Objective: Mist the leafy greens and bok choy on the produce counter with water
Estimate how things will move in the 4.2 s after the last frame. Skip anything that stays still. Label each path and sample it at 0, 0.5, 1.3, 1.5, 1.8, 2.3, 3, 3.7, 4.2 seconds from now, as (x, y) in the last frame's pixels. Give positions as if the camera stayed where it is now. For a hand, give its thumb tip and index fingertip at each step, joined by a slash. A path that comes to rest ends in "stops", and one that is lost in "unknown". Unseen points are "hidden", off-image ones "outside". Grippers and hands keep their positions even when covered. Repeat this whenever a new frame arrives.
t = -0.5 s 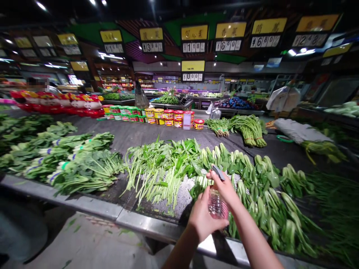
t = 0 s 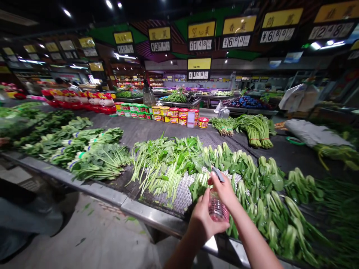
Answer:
clear pink spray bottle with grey trigger: (218, 200) (237, 209) (259, 219) (260, 219) (266, 220) (280, 225) (289, 227) (297, 235) (316, 244)
left hand: (228, 229)/(210, 189) (248, 242)/(227, 195) (271, 256)/(247, 202) (272, 256)/(248, 202) (282, 256)/(255, 203) outside/(265, 207) outside/(283, 213) outside/(282, 216) outside/(301, 224)
right hand: (212, 173)/(209, 179) (230, 179)/(226, 184) (254, 186)/(247, 189) (254, 186)/(247, 187) (260, 188)/(253, 184) (273, 191)/(264, 192) (285, 195)/(277, 186) (291, 200)/(281, 193) (309, 208)/(297, 208)

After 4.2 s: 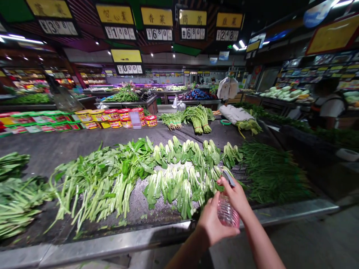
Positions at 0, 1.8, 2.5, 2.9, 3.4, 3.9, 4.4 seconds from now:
clear pink spray bottle with grey trigger: (227, 204) (258, 202) (269, 199) (271, 200) (273, 204) (271, 205) (274, 210)
left hand: (241, 237)/(221, 193) (272, 234)/(246, 190) (289, 231)/(264, 189) (292, 232)/(270, 193) (293, 236)/(268, 193) (291, 238)/(264, 195) (294, 244)/(265, 197)
right hand: (222, 178)/(219, 180) (251, 176)/(246, 179) (263, 175)/(256, 174) (260, 177)/(255, 173) (265, 178)/(258, 179) (266, 180)/(257, 179) (269, 184)/(260, 183)

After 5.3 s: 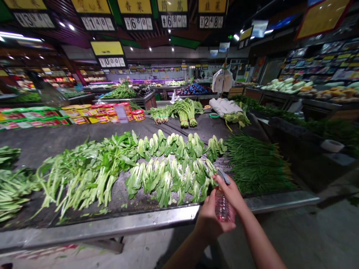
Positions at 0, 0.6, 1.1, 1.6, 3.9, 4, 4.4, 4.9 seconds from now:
clear pink spray bottle with grey trigger: (224, 202) (214, 191) (207, 188) (200, 190) (172, 232) (174, 232) (179, 229) (181, 233)
left hand: (234, 231)/(216, 190) (225, 215)/(212, 183) (218, 209)/(206, 180) (212, 212)/(193, 181) unknown
right hand: (218, 177)/(214, 174) (208, 167)/(205, 169) (199, 165)/(197, 160) (191, 167)/(190, 161) (171, 197)/(173, 196) (173, 197)/(176, 191) (184, 194)/(186, 185) (189, 196)/(186, 193)

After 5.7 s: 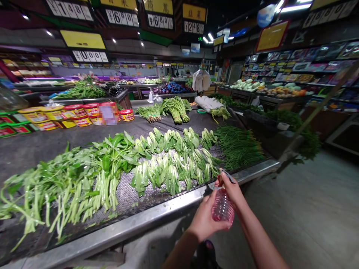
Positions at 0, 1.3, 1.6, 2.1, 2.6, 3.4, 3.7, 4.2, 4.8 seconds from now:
clear pink spray bottle with grey trigger: (223, 202) (218, 205) (213, 210) (208, 212) (196, 209) (198, 194) (200, 181) (198, 181) (196, 186)
left hand: (233, 230)/(217, 189) (224, 231)/(214, 192) (220, 237)/(209, 198) (216, 237)/(204, 200) (205, 229)/(192, 199) (209, 212)/(194, 183) (209, 200)/(194, 174) (208, 199)/(192, 173) (207, 205)/(189, 178)
right hand: (222, 173)/(218, 178) (218, 178)/(214, 177) (208, 185)/(208, 180) (202, 187)/(201, 185) (188, 188)/(187, 181) (191, 172)/(190, 172) (193, 159)/(193, 163) (189, 159)/(189, 157) (187, 164)/(186, 162)

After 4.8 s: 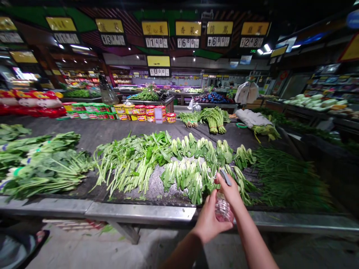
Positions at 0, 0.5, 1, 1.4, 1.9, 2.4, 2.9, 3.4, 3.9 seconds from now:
clear pink spray bottle with grey trigger: (223, 202) (219, 199) (217, 201) (214, 198) (212, 198) (208, 196) (206, 196) (202, 200) (196, 197)
left hand: (232, 229)/(217, 190) (229, 226)/(213, 186) (228, 230)/(211, 190) (225, 224)/(209, 186) (222, 224)/(206, 186) (217, 220)/(203, 184) (216, 219)/(199, 184) (213, 224)/(197, 189) (208, 220)/(193, 185)
right hand: (218, 174)/(216, 172) (215, 171)/(212, 172) (210, 176)/(209, 174) (209, 170)/(207, 169) (207, 171)/(205, 173) (203, 168)/(202, 175) (198, 173)/(197, 169) (195, 174)/(196, 180) (189, 171)/(189, 175)

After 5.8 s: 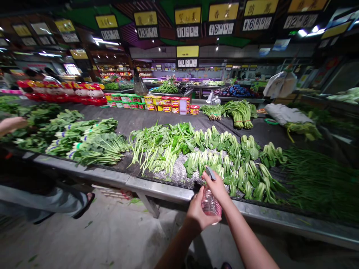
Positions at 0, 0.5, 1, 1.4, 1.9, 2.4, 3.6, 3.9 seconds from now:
clear pink spray bottle with grey trigger: (211, 198) (210, 207) (219, 210) (224, 217) (229, 226) (235, 226) (254, 231) (260, 225)
right hand: (204, 173)/(203, 174) (204, 179)/(202, 180) (215, 182)/(212, 181) (219, 187)/(216, 189) (226, 193)/(224, 200) (233, 194)/(230, 196) (253, 196)/(250, 205) (260, 192)/(255, 195)

